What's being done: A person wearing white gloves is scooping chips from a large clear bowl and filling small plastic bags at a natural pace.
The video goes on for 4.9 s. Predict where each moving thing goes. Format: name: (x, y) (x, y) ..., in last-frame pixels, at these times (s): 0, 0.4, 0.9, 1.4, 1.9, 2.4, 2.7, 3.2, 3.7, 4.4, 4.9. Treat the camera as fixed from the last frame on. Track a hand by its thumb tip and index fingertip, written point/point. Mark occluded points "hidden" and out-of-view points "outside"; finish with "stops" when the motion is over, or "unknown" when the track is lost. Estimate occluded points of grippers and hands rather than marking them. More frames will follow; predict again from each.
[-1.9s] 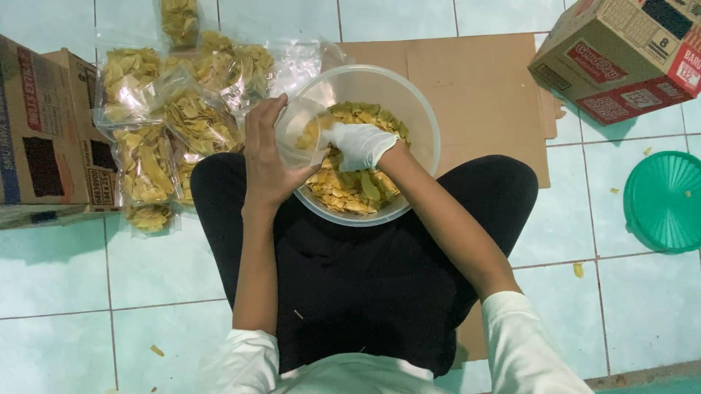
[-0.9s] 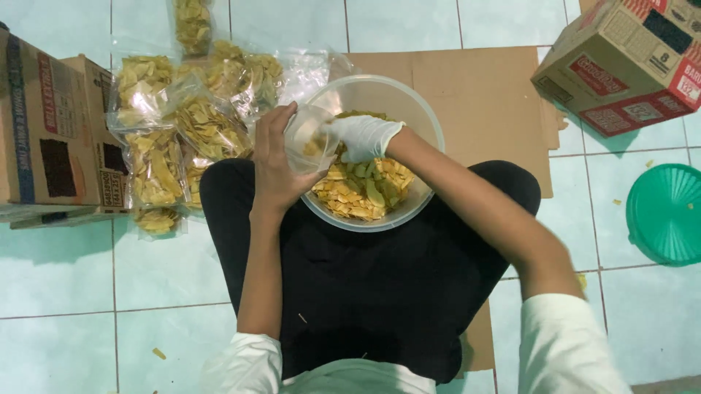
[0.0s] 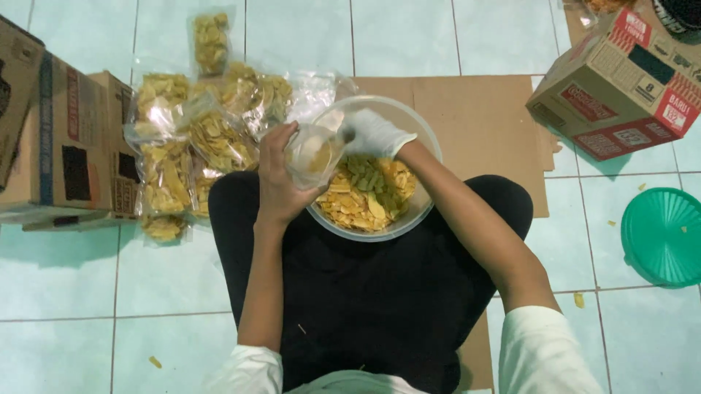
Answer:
yellow chip: hidden (341, 118) (306, 160) hidden hidden hidden hidden hidden hidden hidden hidden
yellow chip: hidden hidden hidden hidden hidden hidden hidden hidden hidden (340, 142) (322, 154)
right hand: (345, 153)/(344, 147) (353, 120)/(349, 111) (346, 120)/(339, 114) (342, 194)/(330, 165) (343, 175)/(341, 162) (355, 156)/(355, 148) (357, 137)/(355, 130) (345, 124)/(337, 117) (352, 186)/(351, 172) (350, 145)/(343, 138) (337, 141)/(332, 130)

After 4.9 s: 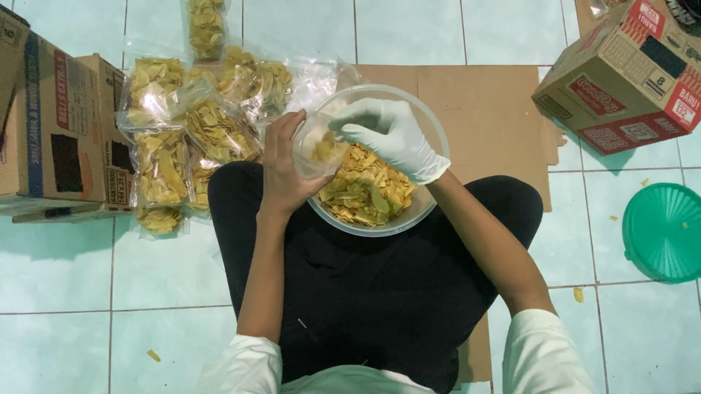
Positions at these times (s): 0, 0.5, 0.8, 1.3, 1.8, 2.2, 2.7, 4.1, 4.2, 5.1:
yellow chip: hidden hidden hidden hidden (348, 127) (321, 143) hidden hidden hidden hidden
right hand: (341, 130)/(336, 119) (348, 201)/(337, 174) (346, 191)/(347, 168) (355, 164)/(352, 153) (350, 129)/(360, 115) (340, 128)/(334, 119) (360, 197)/(346, 171) (349, 123)/(341, 114) (355, 111)/(348, 106) (364, 164)/(363, 165)

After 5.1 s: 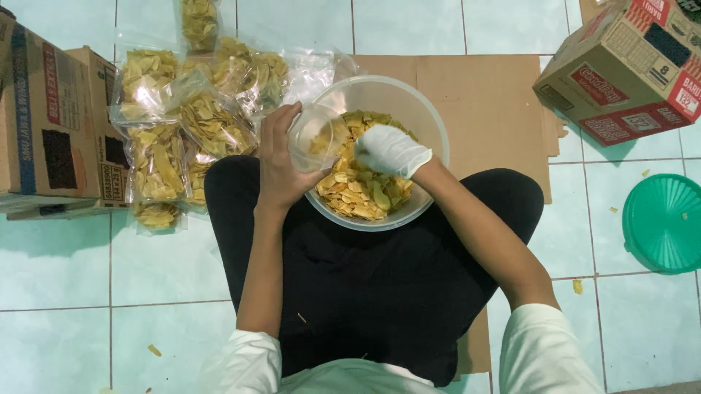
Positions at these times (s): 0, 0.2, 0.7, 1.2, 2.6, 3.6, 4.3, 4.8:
yellow chip: hidden (353, 127) (342, 115) hidden hidden hidden hidden hidden
right hand: (363, 157)/(362, 158) (363, 134)/(357, 126) (341, 123)/(342, 92) (355, 170)/(344, 126) (360, 171)/(358, 164) (369, 126)/(362, 113) (353, 115)/(348, 101) (358, 183)/(349, 175)

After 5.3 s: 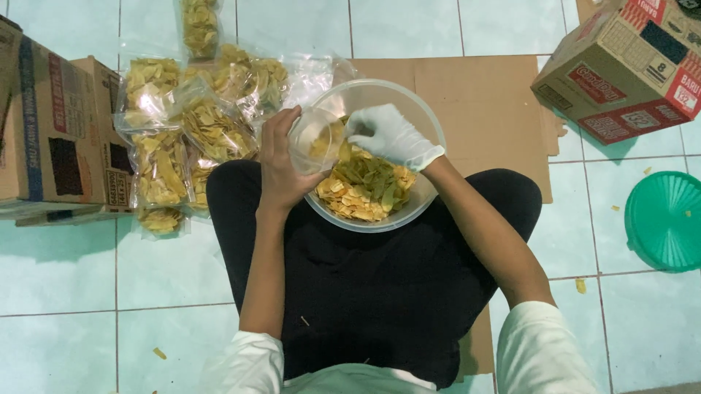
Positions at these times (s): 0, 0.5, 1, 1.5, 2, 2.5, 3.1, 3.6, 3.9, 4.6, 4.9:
yellow chip: (341, 134) (359, 92) hidden hidden hidden hidden hidden hidden hidden hidden hidden
right hand: (349, 140)/(350, 139) (377, 88)/(376, 80) (355, 174)/(336, 137) (366, 176)/(361, 167) (355, 152)/(353, 140) (351, 107)/(360, 101) (352, 157)/(341, 122) (369, 178)/(366, 170) (363, 160)/(359, 152) (366, 150)/(361, 141) (359, 117)/(356, 109)

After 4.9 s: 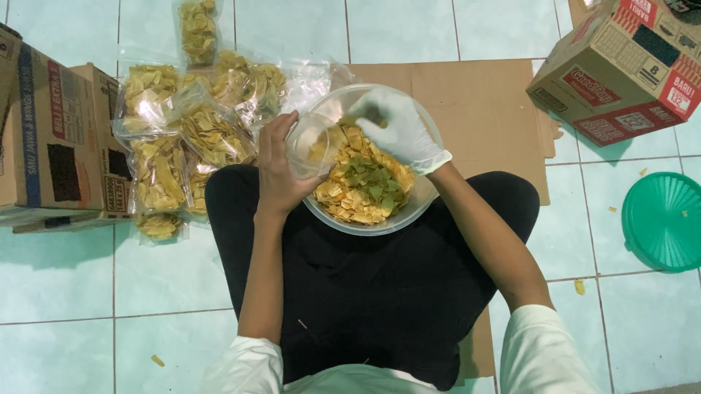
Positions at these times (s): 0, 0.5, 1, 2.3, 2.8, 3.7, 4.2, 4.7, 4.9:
yellow chip: hidden hidden hidden hidden hidden (346, 132) (316, 143) hidden hidden
right hand: (357, 121)/(354, 113) (354, 116)/(343, 107) (378, 188)/(366, 174) (348, 135)/(339, 121) (389, 201)/(368, 164) (359, 142)/(356, 132) (342, 144)/(327, 120) (367, 195)/(352, 159) (369, 202)/(352, 168)

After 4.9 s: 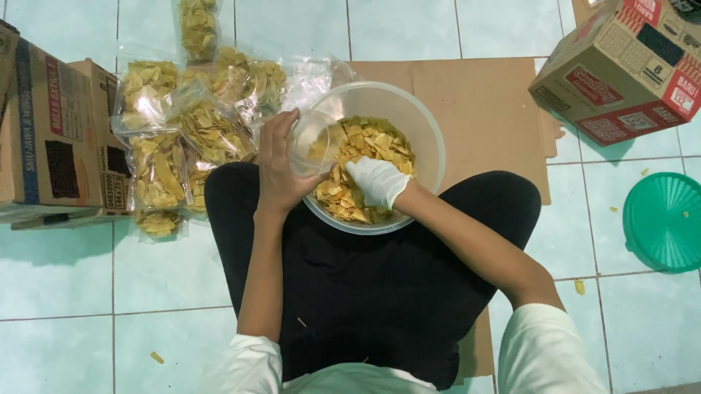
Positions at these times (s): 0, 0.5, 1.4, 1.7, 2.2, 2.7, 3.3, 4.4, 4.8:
yellow chip: hidden hidden (354, 119) (320, 146) hidden hidden hidden hidden hidden
right hand: (368, 198)/(351, 164) (357, 169)/(356, 164) (368, 98)/(373, 95) (336, 133)/(330, 125) (371, 211)/(352, 173) (356, 159)/(353, 155) (361, 139)/(357, 126) (364, 185)/(352, 170) (360, 153)/(350, 150)

